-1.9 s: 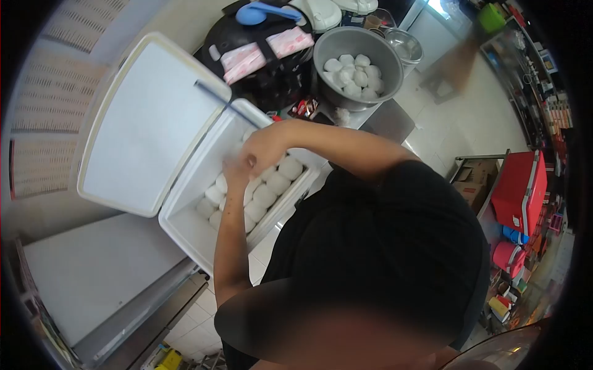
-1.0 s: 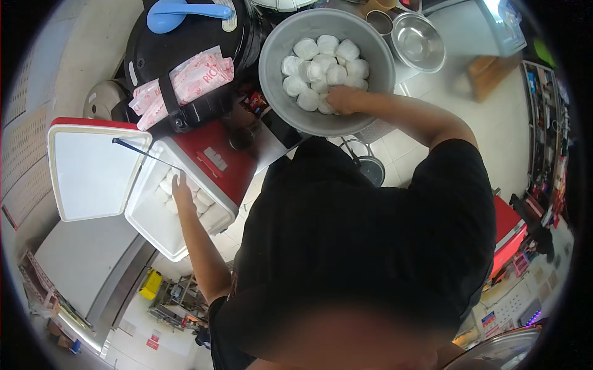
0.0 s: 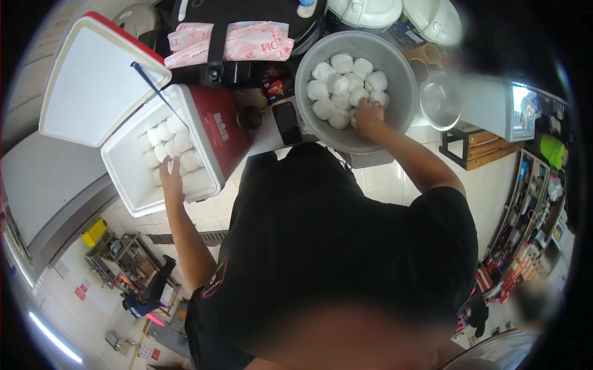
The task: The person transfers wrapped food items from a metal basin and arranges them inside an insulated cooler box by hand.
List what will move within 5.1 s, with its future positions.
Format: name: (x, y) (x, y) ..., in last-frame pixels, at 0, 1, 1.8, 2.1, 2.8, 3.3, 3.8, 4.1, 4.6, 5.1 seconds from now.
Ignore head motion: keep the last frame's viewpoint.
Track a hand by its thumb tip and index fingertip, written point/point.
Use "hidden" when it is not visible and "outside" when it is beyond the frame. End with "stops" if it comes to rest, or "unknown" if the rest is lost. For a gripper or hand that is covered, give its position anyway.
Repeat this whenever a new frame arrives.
white wrapped rice ball: hidden hidden (136, 166) (149, 138) (156, 132) hidden hidden hidden hidden (160, 135)
white wrapped rice ball: hidden hidden (160, 167) (161, 136) (170, 121) (172, 124) stops
white wrapped rice ball: hidden hidden hidden hidden hidden hidden hidden (379, 80) (373, 73) (289, 93)
left hand: (176, 157)/(170, 156) (175, 160)/(171, 155) (139, 181)/(135, 154) (157, 144)/(146, 132) (167, 132)/(153, 127) (175, 137)/(156, 125) (169, 136)/(159, 122) (154, 148)/(143, 139) (149, 179)/(143, 175) (146, 183)/(141, 183)
right hand: (363, 129)/(360, 117) (343, 131)/(351, 112) (132, 169)/(149, 156) (158, 146)/(152, 135) (173, 138)/(162, 126) (151, 169)/(146, 154) (350, 96)/(372, 95) (364, 78)/(389, 84) (362, 72)/(384, 78) (261, 115)/(250, 83)

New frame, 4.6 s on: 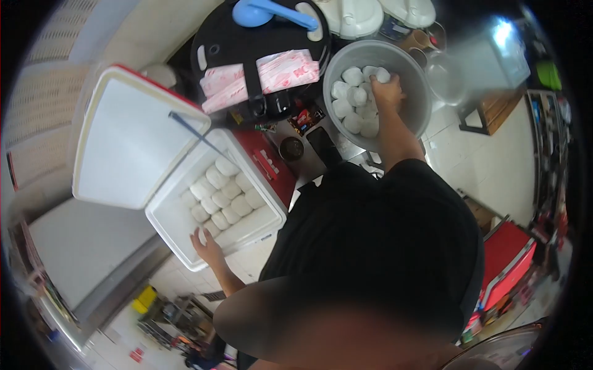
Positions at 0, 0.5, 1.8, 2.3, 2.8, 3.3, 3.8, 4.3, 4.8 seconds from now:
white wrapped rice ball: (382, 76) (336, 104) (192, 194) hidden hidden hidden (193, 195) stops
white wrapped rice ball: hidden hidden hidden hidden hidden hidden hidden (363, 98) (211, 210)
white wrapped rice ball: hidden hidden hidden hidden hidden hidden hidden (380, 96) (231, 211)
left hand: (205, 229)/(197, 227) (204, 233)/(198, 233) (192, 269)/(188, 267) (192, 203)/(189, 203) (237, 198)/(232, 212) (231, 229)/(230, 226) (237, 233)/(233, 229) (240, 220)/(238, 207) (212, 203)/(217, 194)
right hand: (373, 77)/(393, 76) (321, 127)/(295, 107) (193, 220)/(175, 212) (393, 153)/(393, 145) (381, 130)/(386, 115) (371, 111)/(370, 87) (357, 105)/(346, 89) (372, 102)/(365, 83) (234, 219)/(218, 203)

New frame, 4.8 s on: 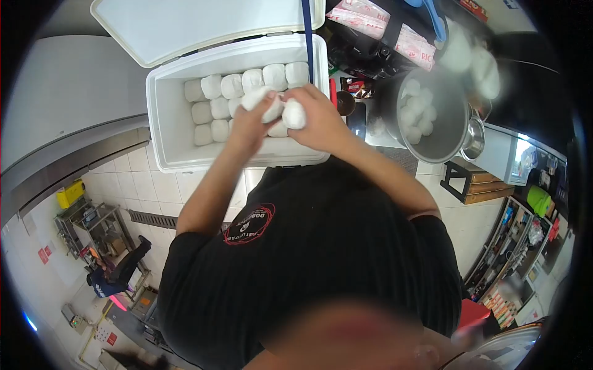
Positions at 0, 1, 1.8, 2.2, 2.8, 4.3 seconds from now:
white wrapped rice ball: (294, 115) (295, 96) hidden hidden (297, 99) (297, 99)
white wrapped rice ball: hidden hidden hidden hidden (432, 114) (255, 103)
left hand: (276, 94)/(276, 92) (273, 99)/(272, 100) (284, 85)/(269, 93) (258, 105)/(245, 110) (250, 116)/(250, 104) (233, 121)/(222, 97)
right hand: (291, 126)/(290, 97) (289, 125)/(288, 119) (412, 98)/(424, 115) (410, 100)/(425, 104) (439, 103)/(439, 100) (251, 110)/(239, 98)

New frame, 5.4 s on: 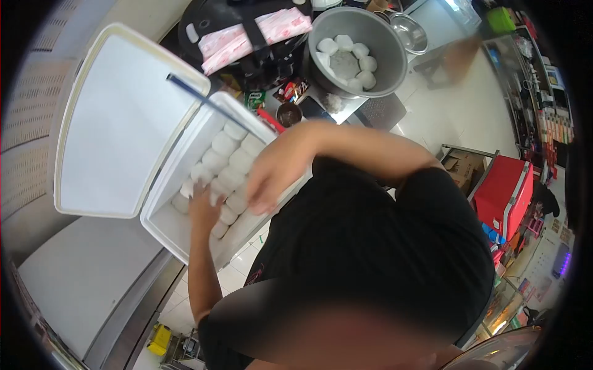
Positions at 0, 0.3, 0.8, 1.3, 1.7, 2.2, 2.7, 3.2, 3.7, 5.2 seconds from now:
white wrapped rice ball: hidden hidden (319, 56) (320, 53) (343, 42) (194, 247) (197, 223) (195, 220) (196, 218) hidden
white wrapped rice ball: hidden hidden hidden hidden (360, 53) (244, 224) (207, 208) stops
left hand: (218, 194)/(205, 182) outside/(94, 359) unknown
right hand: (267, 204)/(270, 201) (332, 51)/(337, 57) (312, 54)/(332, 58) (313, 54)/(325, 55) (347, 33)/(338, 43) (196, 233)/(206, 218) (209, 212)/(200, 213) (207, 214)/(203, 211) (212, 213)/(202, 211) (339, 90)/(333, 77)

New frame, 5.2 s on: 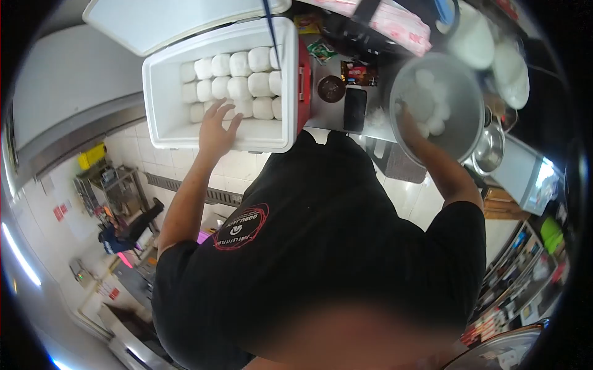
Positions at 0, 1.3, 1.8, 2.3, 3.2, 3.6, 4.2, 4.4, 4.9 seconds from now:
white wrapped rice ball: hidden (425, 80) (425, 80) (425, 80) (425, 80) (410, 74) (424, 104) (362, 122) (197, 116)
white wrapped rice ball: hidden (442, 119) (442, 119) (441, 108) (440, 91) (429, 80) (441, 100) (408, 136) (197, 98)
left hand: (239, 116)/(233, 108) (256, 105)/(258, 89) (271, 110)/(279, 95) (253, 111)/(246, 108) (265, 112)/(250, 104) (239, 116)/(231, 111) (215, 122)/(212, 116) (220, 121)/(234, 107) (172, 124)/(184, 109)
right hand: (393, 115)/(401, 102) (255, 99)/(257, 84) (267, 101)/(268, 88) (267, 106)/(268, 104) (427, 92)/(443, 91) (406, 78)/(425, 72) (443, 99)/(430, 94) (392, 179)/(350, 129) (186, 145)/(168, 126)

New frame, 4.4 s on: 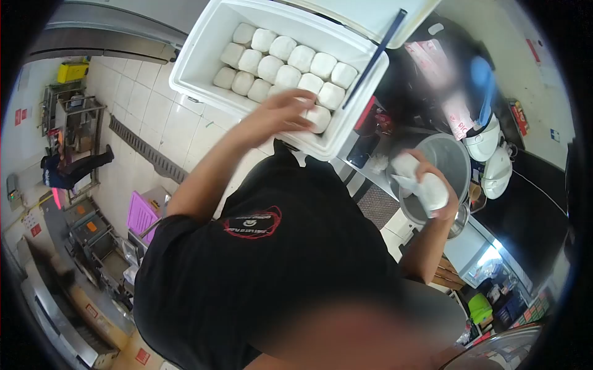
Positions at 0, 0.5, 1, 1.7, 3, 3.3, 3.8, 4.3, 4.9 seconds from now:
white wrapped rice ball: (406, 167) (244, 80) (255, 85) (239, 83) hidden hidden hidden hidden hidden
white wrapped rice ball: (432, 191) (274, 65) (273, 91) hidden hidden hidden hidden hidden hidden
white wrapped rice ball: hidden hidden hidden (433, 177) (248, 68) (204, 60) (220, 73) stops
white wrapped rice ball: (407, 188) (407, 188) (407, 188) (407, 188) (298, 79) (234, 71) (239, 84) stops
left hand: (306, 103)/(314, 98) (227, 72)/(244, 65) (248, 86)/(249, 80) (265, 78)/(253, 89) (242, 54)/(262, 70) (212, 68)/(212, 54) (222, 81)/(226, 73) (231, 78)/(228, 71) (232, 73)/(229, 70)
right hand: (432, 218)/(417, 173) (240, 103)/(228, 71) (273, 110)/(265, 102) (425, 167)/(436, 180) (269, 85)/(268, 62) (213, 82)/(224, 59) (245, 82)/(236, 69) (249, 83)/(238, 71) (245, 80)/(237, 65)

